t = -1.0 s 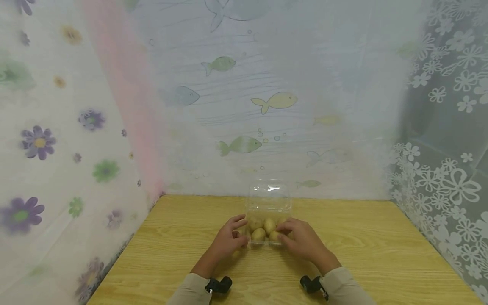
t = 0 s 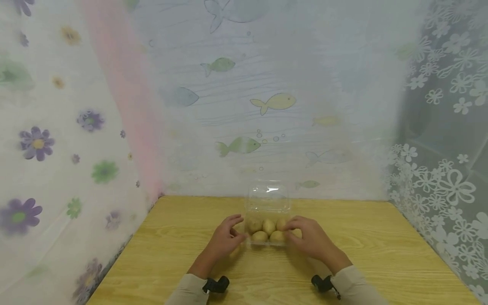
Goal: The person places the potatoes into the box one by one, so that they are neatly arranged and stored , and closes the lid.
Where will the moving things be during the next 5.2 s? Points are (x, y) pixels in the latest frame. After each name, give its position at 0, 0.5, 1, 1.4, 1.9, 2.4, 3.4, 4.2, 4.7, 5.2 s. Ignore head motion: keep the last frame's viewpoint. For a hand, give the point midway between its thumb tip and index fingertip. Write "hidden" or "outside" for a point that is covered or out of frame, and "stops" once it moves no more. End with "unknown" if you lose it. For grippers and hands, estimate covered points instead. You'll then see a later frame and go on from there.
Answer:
left hand: (244, 226) (238, 225) (239, 212) (243, 204) (241, 204) (243, 197) (240, 204) (239, 209) (243, 217) (241, 222)
right hand: (282, 232) (295, 232) (293, 214) (287, 208) (286, 207) (288, 205) (290, 210) (292, 212) (292, 219) (293, 224)

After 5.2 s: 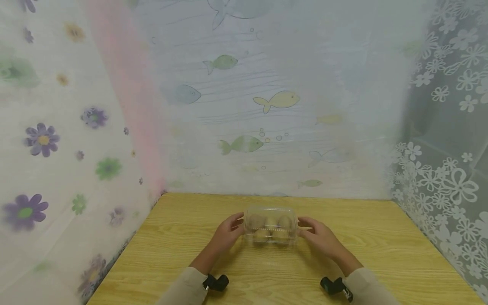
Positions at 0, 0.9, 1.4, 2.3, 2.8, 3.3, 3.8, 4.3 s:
left hand: (243, 219) (245, 235) (246, 240) (248, 243) stops
right hand: (294, 222) (294, 237) (291, 246) (295, 249) stops

